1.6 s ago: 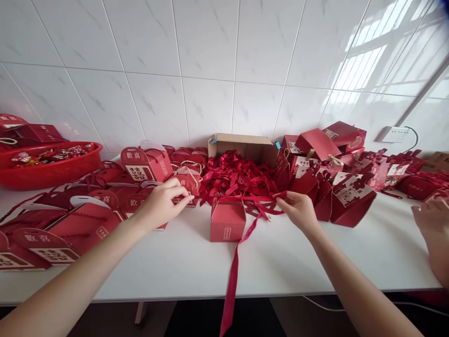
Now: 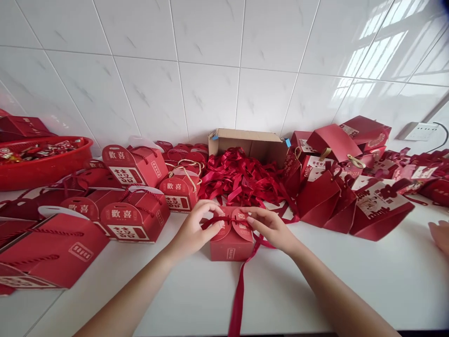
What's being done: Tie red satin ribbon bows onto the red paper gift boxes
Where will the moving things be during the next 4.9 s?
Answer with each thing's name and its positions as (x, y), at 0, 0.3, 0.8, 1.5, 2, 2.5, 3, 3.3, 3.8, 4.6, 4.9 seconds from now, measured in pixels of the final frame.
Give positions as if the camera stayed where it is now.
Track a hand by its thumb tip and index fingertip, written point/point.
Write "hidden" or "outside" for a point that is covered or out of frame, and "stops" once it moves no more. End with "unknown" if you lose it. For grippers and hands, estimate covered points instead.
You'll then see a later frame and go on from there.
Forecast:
small red paper gift box: (232, 236) (231, 234) (231, 235) (231, 238) (244, 249) (246, 248) (250, 253) (252, 253) (248, 249) stops
red satin ribbon: (232, 219) (231, 220) (232, 222) (232, 224) (246, 223) (249, 219) (251, 218) (254, 218) (247, 221) (245, 227) (244, 226)
left hand: (222, 221)/(222, 214) (223, 220)/(215, 210) (221, 217)/(207, 230) (220, 219)/(201, 228) (230, 227)/(217, 227) (227, 226)/(222, 221) (257, 206)/(249, 205) (255, 209)/(251, 210) (231, 225)/(222, 234) (226, 232)/(219, 235) (219, 229)/(217, 228)
right hand: (248, 217)/(239, 210) (247, 218)/(247, 212) (248, 222)/(263, 228) (253, 220)/(258, 236) (256, 222)/(248, 221) (260, 215)/(248, 210) (254, 216)/(251, 208) (252, 216)/(248, 220) (256, 219)/(249, 227) (253, 219)/(255, 231) (254, 220)/(253, 232)

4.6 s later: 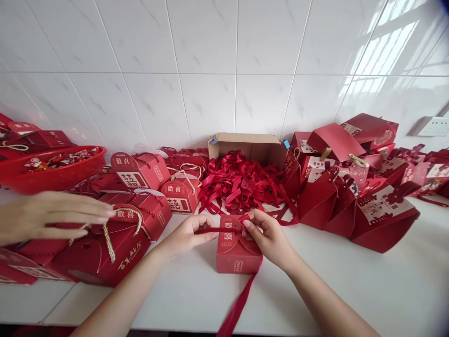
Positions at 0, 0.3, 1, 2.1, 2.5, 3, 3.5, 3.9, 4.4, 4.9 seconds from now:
small red paper gift box: (237, 247) (236, 247) (236, 252) (235, 250) (235, 251) (233, 252) (233, 253) stops
red satin ribbon: (237, 227) (236, 226) (231, 220) (235, 214) (236, 219) (234, 222) (234, 222) (233, 227) (234, 227) (234, 222)
left hand: (219, 232)/(213, 235) (212, 229)/(212, 228) (229, 214)/(230, 214) (236, 202)/(230, 206) (234, 220)/(231, 224) (236, 225)/(232, 228) (234, 228)/(227, 231) (230, 231)/(228, 234) (231, 226)/(232, 227) (231, 230)/(232, 228)
right hand: (243, 220)/(246, 231) (244, 220)/(244, 232) (238, 223)/(233, 225) (237, 220)/(241, 240) (238, 220)/(240, 237) (239, 220)/(239, 232) (242, 225)/(238, 223) (239, 232)/(233, 227) (236, 227)/(236, 241) (233, 222)/(233, 236)

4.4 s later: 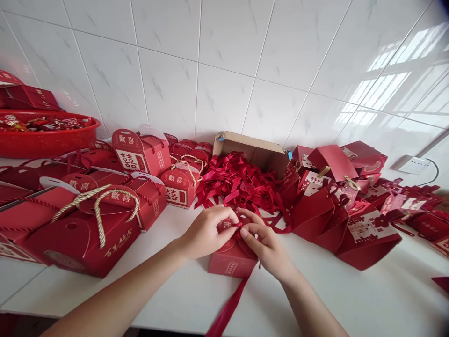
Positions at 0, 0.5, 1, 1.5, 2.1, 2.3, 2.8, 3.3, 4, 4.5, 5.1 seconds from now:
small red paper gift box: (232, 256) (231, 253) (231, 266) (236, 268) (235, 264) (235, 263) (237, 267) (239, 270) (237, 278) (238, 275) (239, 273)
red satin ribbon: (238, 227) (238, 223) (243, 238) (245, 244) (242, 244) (243, 250) (245, 251) (247, 250) (247, 261) (248, 261) (246, 254)
left hand: (235, 226)/(235, 227) (234, 231)/(235, 229) (236, 234)/(239, 238) (238, 237)/(241, 241) (230, 233)/(237, 238) (227, 231)/(233, 236) (233, 243)/(235, 241) (235, 241)/(234, 240) (232, 253)/(233, 256) (239, 258)/(240, 256) (239, 248)/(231, 237)
right hand: (240, 228)/(237, 243) (239, 223)/(235, 237) (253, 237)/(245, 224) (251, 234)/(251, 234) (253, 249)/(232, 249) (249, 252)/(231, 249) (249, 249)/(233, 254) (248, 251)/(233, 252) (248, 254)/(234, 264) (250, 255)/(235, 267) (251, 252)/(234, 262)

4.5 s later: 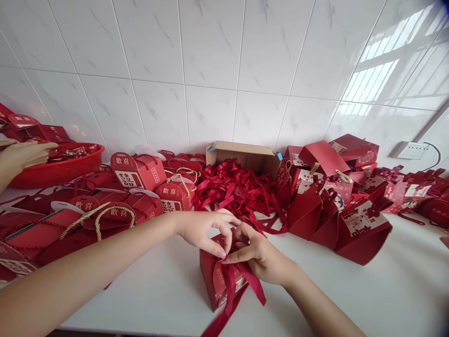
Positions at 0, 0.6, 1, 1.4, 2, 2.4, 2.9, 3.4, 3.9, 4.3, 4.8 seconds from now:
small red paper gift box: (223, 276) (224, 274) (224, 273) (223, 267) (224, 262) (223, 260) (222, 261) (224, 259) stops
red satin ribbon: (233, 262) (232, 255) (230, 254) (231, 254) (230, 242) (230, 244) stops
left hand: (223, 259)/(225, 258) (225, 251)/(217, 241) (231, 238)/(216, 241) (234, 237)/(215, 236) (233, 238)/(211, 231) (232, 242)/(214, 236) (233, 237)/(223, 240) (235, 241)/(222, 241) (230, 246)/(212, 233) (235, 241)/(213, 235) (232, 246)/(210, 238)
right hand: (236, 256)/(220, 269) (238, 254)/(219, 264) (236, 256)/(218, 263) (235, 253)/(219, 256) (247, 232)/(249, 227) (246, 232)/(239, 216) (240, 231)/(249, 241) (246, 226)/(255, 239) stops

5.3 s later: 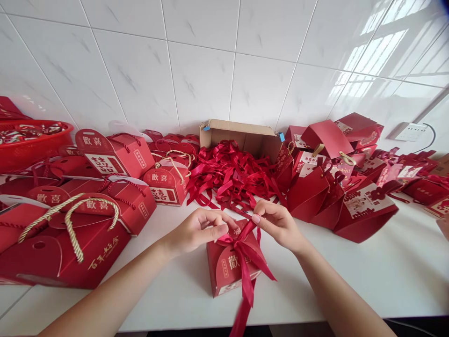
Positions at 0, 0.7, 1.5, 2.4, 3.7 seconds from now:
left hand: (230, 228)/(214, 240) (229, 228)/(215, 238) (225, 225)/(214, 234) (239, 237)/(234, 241) (239, 235)/(235, 241)
right hand: (254, 218)/(260, 226) (232, 247)/(233, 246) (232, 241)/(237, 248) (275, 261)/(267, 264) (233, 276)/(219, 280)

